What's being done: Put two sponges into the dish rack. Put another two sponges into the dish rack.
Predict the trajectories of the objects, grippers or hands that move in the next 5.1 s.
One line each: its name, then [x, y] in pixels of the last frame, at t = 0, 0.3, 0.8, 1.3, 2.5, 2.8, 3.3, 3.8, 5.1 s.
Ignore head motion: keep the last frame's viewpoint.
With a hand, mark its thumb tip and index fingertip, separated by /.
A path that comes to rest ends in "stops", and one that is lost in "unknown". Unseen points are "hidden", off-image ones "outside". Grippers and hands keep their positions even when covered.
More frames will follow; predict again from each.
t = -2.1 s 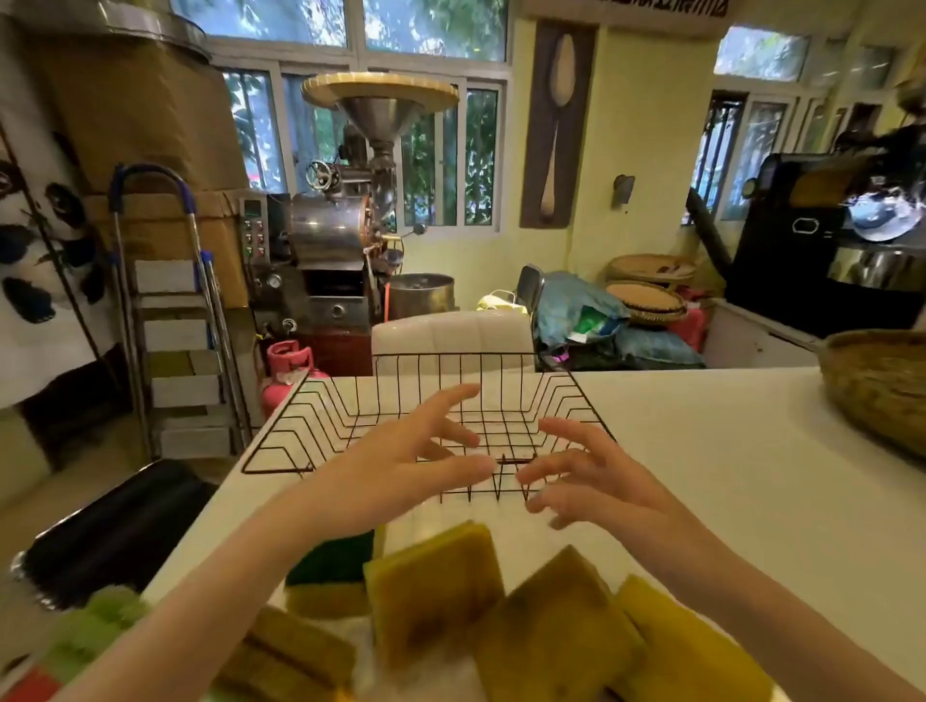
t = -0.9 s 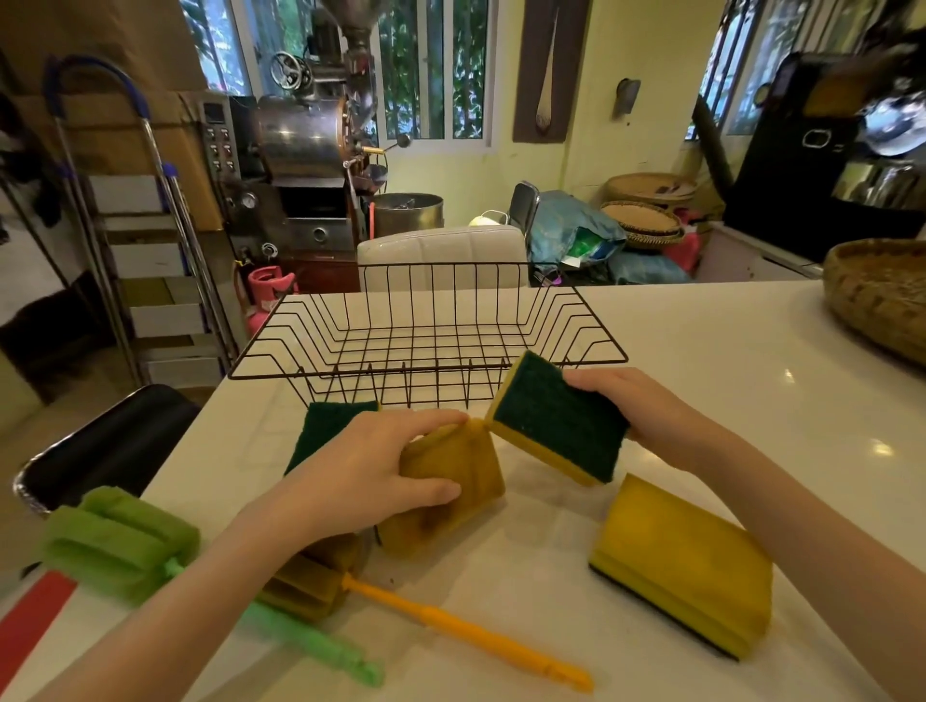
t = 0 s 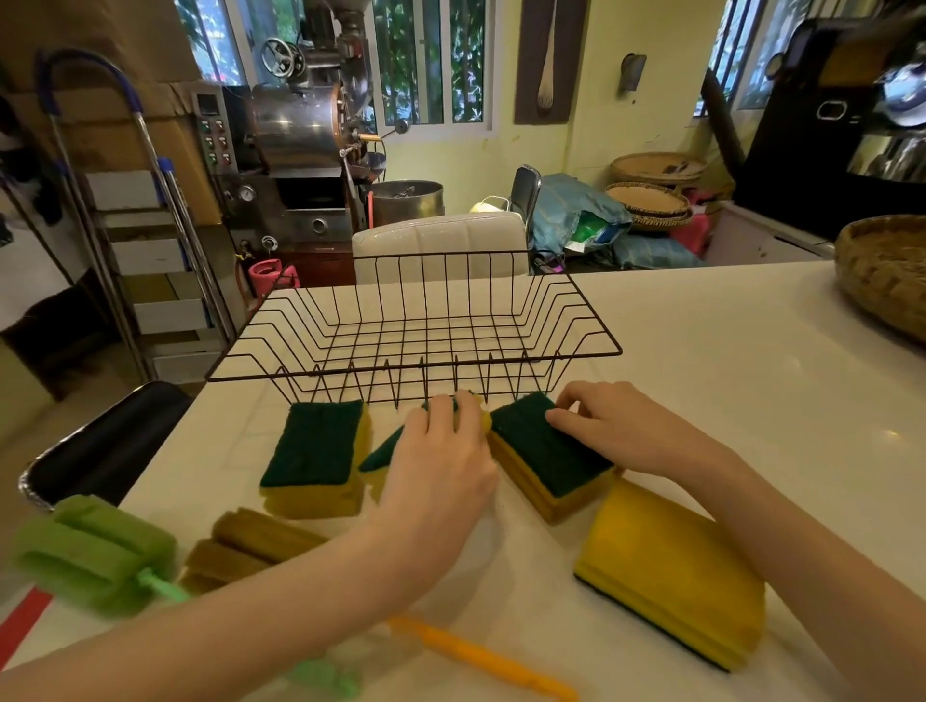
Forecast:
yellow and green sponge: [398, 449] [424, 448] [434, 464] [442, 455] [447, 310] [449, 313] [454, 314] [458, 312] [450, 319]
yellow and green sponge: [550, 453] [547, 456] [545, 458] [545, 452] [515, 282] [502, 303] [504, 315] stops
yellow and green sponge: [671, 572] [671, 572] [671, 572] [671, 572] [671, 572] [671, 572] [671, 572] [671, 572] [630, 543]
left hand: [456, 462]/[477, 399] [506, 484]/[499, 406] [445, 504]/[473, 407] [443, 498]/[482, 412] [452, 333]/[468, 286] [457, 330]/[470, 290] [466, 330]/[478, 295] [470, 334]/[471, 310] [626, 600]/[666, 477]
right hand: [539, 406]/[543, 408] [537, 410]/[538, 382] [526, 455]/[512, 417] [540, 492]/[502, 416] [507, 309]/[505, 259] [491, 325]/[486, 281] [489, 331]/[480, 295] [491, 330]/[485, 292] [658, 610]/[620, 465]

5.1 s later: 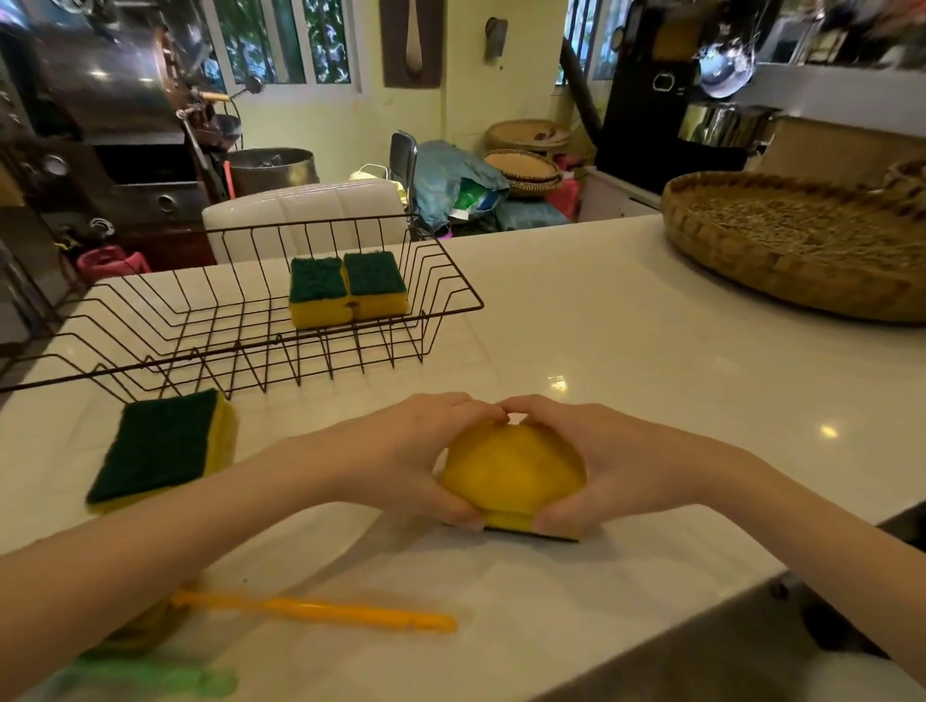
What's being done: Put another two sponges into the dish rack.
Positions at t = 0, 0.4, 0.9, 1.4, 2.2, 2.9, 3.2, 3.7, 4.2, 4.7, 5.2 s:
yellow and green sponge: [512, 478] [445, 411] [357, 406] [374, 412] [373, 420] [368, 400] [328, 321] [272, 231] [253, 268] [266, 294] [271, 305]
yellow and green sponge: [162, 450] [162, 450] [162, 450] [162, 450] [182, 458] [177, 451] [161, 368] [182, 266] [202, 318] stops
left hand: [494, 523]/[524, 410] [405, 428]/[423, 382] [294, 362]/[295, 385] [326, 397]/[316, 365] [216, 489]/[239, 404] [171, 481]/[209, 395] [114, 397]/[157, 283] [172, 283]/[179, 204] [198, 325]/[215, 273] [194, 326]/[201, 280] [203, 328]/[205, 286]
right hand: [518, 525]/[483, 406] [427, 401]/[411, 370] [346, 380]/[347, 381] [356, 380]/[391, 397] [334, 462]/[297, 386] [323, 424]/[281, 366] [285, 317]/[248, 255] [225, 197]/[260, 173] [187, 244]/[229, 218] [200, 274]/[250, 260] [202, 286]/[254, 260]

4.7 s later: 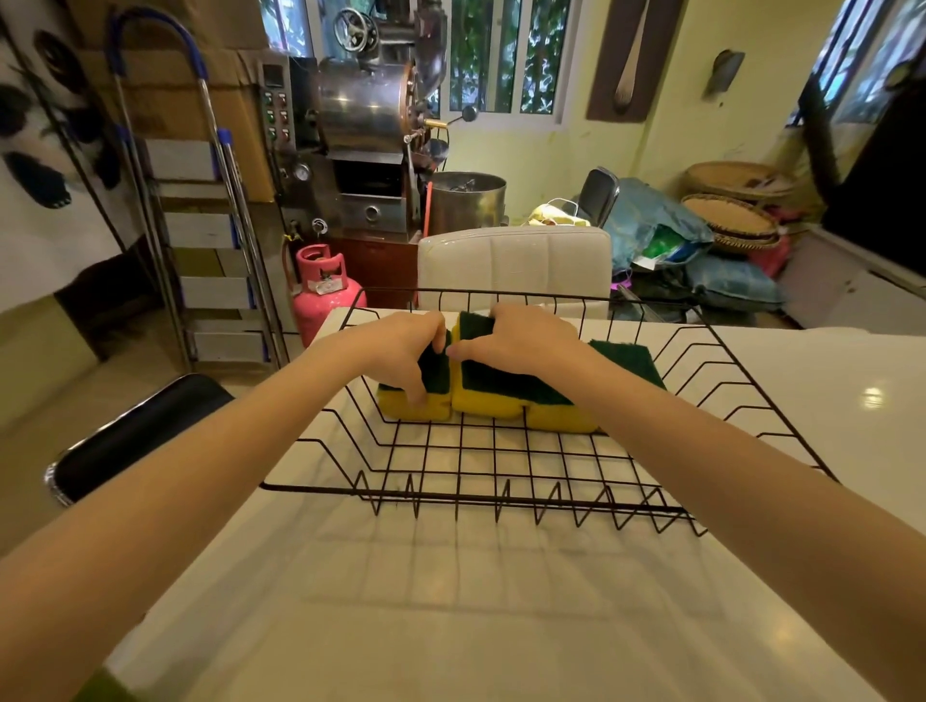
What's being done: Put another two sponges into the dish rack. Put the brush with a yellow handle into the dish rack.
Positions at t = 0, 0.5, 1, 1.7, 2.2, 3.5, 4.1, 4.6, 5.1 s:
yellow and green sponge: [489, 368] [491, 381] [491, 381] [498, 386] stops
sponge brush with yellow handle: outside outside outside outside outside [550, 423] [499, 442] [494, 441] [510, 446]
left hand: [424, 405]/[441, 353] [433, 409]/[444, 361] [440, 408]/[451, 369] [418, 697]/[441, 474] outside [497, 427]/[509, 372] [446, 449]/[447, 408] [437, 446]/[438, 404] [379, 491]/[376, 364]
right hand: [444, 348]/[487, 332] [440, 359]/[488, 330] [482, 358]/[483, 354] [378, 697]/[372, 471] outside [616, 451]/[584, 434] [556, 447]/[535, 450] [544, 462]/[522, 449] [437, 485]/[409, 426]

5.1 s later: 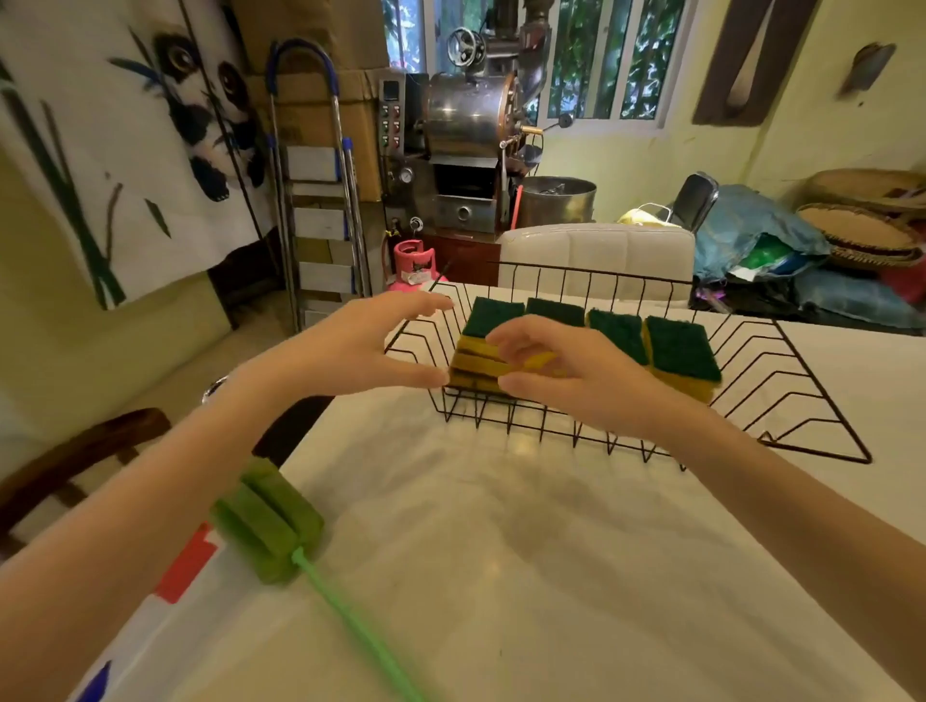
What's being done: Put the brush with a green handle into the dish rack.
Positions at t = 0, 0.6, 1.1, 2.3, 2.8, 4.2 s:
sponge brush with green handle: [318, 582] [318, 582] [355, 555] [738, 226] [677, 290] [615, 419]
left hand: [454, 374]/[460, 294] [257, 605]/[312, 467] [313, 525]/[338, 431] [615, 237]/[640, 204] [583, 329]/[605, 319] [568, 394]/[578, 403]
right hand: [494, 376]/[479, 337] [314, 695]/[295, 565] [391, 559]/[359, 515] [708, 257]/[694, 242] [642, 320]/[635, 309] [679, 406]/[670, 393]

